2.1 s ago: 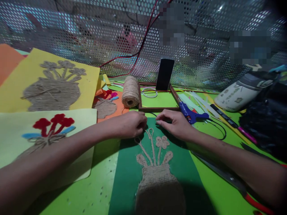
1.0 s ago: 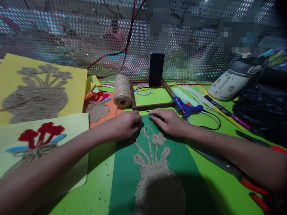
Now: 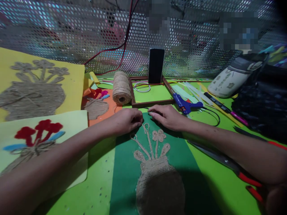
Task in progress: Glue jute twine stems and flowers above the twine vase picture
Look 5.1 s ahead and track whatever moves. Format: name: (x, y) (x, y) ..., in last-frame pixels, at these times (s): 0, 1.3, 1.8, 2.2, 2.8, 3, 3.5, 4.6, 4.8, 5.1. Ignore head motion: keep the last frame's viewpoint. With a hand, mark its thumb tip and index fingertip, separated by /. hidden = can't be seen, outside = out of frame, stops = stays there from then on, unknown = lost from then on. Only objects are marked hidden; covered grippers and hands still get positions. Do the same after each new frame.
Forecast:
blue hot glue gun: (183, 105) (183, 105) (183, 105) (183, 105) (183, 105) (183, 105) (183, 105) (183, 105) (182, 105) (185, 99)
short piece of jute twine: hidden hidden (146, 125) (146, 126) (146, 125) (146, 125) (141, 130) (131, 120) stops
left hand: (140, 123)/(140, 124) (138, 125)/(140, 126) (138, 125)/(139, 126) (139, 126)/(139, 126) (141, 126)/(140, 128) (140, 126)/(140, 127) (135, 127)/(134, 127) (126, 123)/(123, 128) stops
right hand: (150, 114)/(147, 114) (151, 123)/(153, 124) (150, 125)/(152, 125) (150, 126)/(153, 125) (151, 125)/(153, 125) (150, 122)/(153, 124) (191, 131)/(191, 133) (193, 106)/(192, 97) (183, 108)/(181, 101) (187, 102)/(184, 94)

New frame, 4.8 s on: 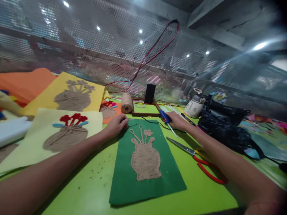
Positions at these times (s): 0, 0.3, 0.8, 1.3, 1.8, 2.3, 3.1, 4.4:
blue hot glue gun: (165, 117) (166, 113) (178, 108) (165, 122) (160, 125) (160, 123) (157, 124) (155, 123)
short piece of jute twine: (132, 120) (131, 120) (132, 121) (138, 123) (135, 122) (135, 123) (137, 123) (138, 122)
left hand: (130, 119)/(127, 124) (130, 120)/(127, 124) (130, 122)/(128, 125) (135, 123)/(133, 126) (132, 123)/(130, 126) (132, 124)/(130, 127) (133, 123)/(132, 126) (134, 123)/(133, 127)
right hand: (165, 119)/(164, 114) (167, 115)/(166, 110) (180, 114)/(175, 114) (170, 126)/(169, 132) (164, 127)/(165, 135) (165, 125)/(164, 132) (160, 126)/(164, 135) (157, 125)/(162, 132)

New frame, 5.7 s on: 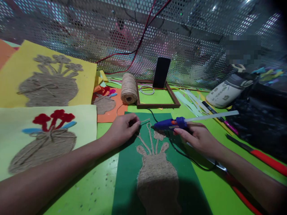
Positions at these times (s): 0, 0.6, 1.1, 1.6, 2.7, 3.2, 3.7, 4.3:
short piece of jute twine: (145, 121) (145, 121) (145, 119) (145, 119) (145, 120) (148, 122) (149, 125) (148, 121)
left hand: (140, 123)/(139, 127) (140, 123)/(139, 127) (140, 123)/(139, 126) (140, 123)/(139, 126) (140, 124)/(139, 127) (143, 124)/(143, 126) (145, 127)/(147, 127) (144, 123)/(144, 125)

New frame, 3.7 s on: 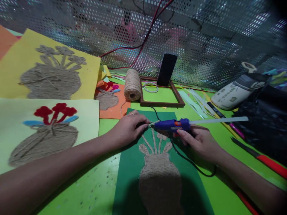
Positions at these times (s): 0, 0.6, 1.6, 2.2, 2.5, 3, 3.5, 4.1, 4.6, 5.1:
short piece of jute twine: (153, 124) (152, 119) (149, 117) (149, 117) (149, 117) (149, 117) (150, 117) (154, 123) (154, 122) (154, 121)
left hand: (149, 125)/(151, 125) (147, 121)/(147, 123) (145, 119)/(144, 123) (145, 120)/(144, 123) (145, 120)/(144, 123) (145, 120)/(144, 123) (145, 120)/(144, 123) (149, 123)/(151, 124) stops
right hand: (179, 131)/(186, 145) (176, 127)/(182, 140) (178, 130)/(185, 143) (178, 130)/(185, 143) (176, 130)/(183, 143) (177, 133)/(183, 145) (179, 132)/(186, 145) (178, 134)/(181, 145) (178, 135)/(175, 140) (177, 136)/(176, 140)

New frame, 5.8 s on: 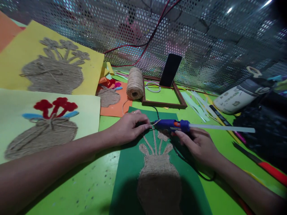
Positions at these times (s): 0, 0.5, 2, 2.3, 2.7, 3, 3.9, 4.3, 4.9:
blue hot glue gun: (172, 125) (171, 126) (178, 128) (179, 126) (178, 126) (177, 128) (186, 122) (185, 121) (184, 122)
short piece of jute twine: (156, 123) (156, 125) (157, 133) (157, 130) (152, 116) (151, 116) (152, 117) (152, 117) (150, 124)
left hand: (150, 125)/(150, 129) (151, 128)/(152, 130) (152, 133)/(154, 134) (151, 132)/(153, 134) (146, 120)/(146, 123) (145, 120)/(145, 122) (146, 121)/(146, 124) (144, 120)/(145, 120) (143, 120)/(145, 122)
right hand: (177, 132)/(172, 133) (176, 133)/(171, 132) (183, 134)/(183, 144) (184, 134)/(185, 145) (183, 133)/(182, 142) (183, 134)/(183, 142) (190, 129)/(191, 141) (189, 126)/(185, 134) (188, 126)/(183, 136)

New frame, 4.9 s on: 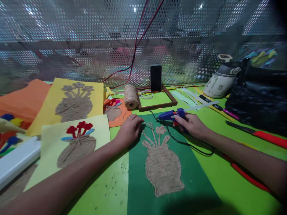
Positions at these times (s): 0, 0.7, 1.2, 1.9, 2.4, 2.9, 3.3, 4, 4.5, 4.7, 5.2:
blue hot glue gun: (172, 115) (173, 118) (171, 117) (168, 120) (167, 118) (170, 117) (167, 118) (168, 119) (170, 117) (170, 119) (168, 118)
short piece of jute twine: (148, 124) (147, 124) (150, 116) (151, 118) stops
left hand: (141, 122)/(144, 123) (142, 122)/(145, 123) (143, 115)/(145, 116) (144, 117)/(147, 118) stops
right hand: (174, 117)/(176, 126) (174, 122)/(176, 126) (173, 120)/(178, 126) (171, 124)/(174, 128) (171, 122)/(175, 128) (173, 121)/(181, 127) (170, 121)/(177, 128) (171, 123)/(178, 129) (173, 122)/(187, 127) (172, 124)/(183, 130) (171, 122)/(181, 128)

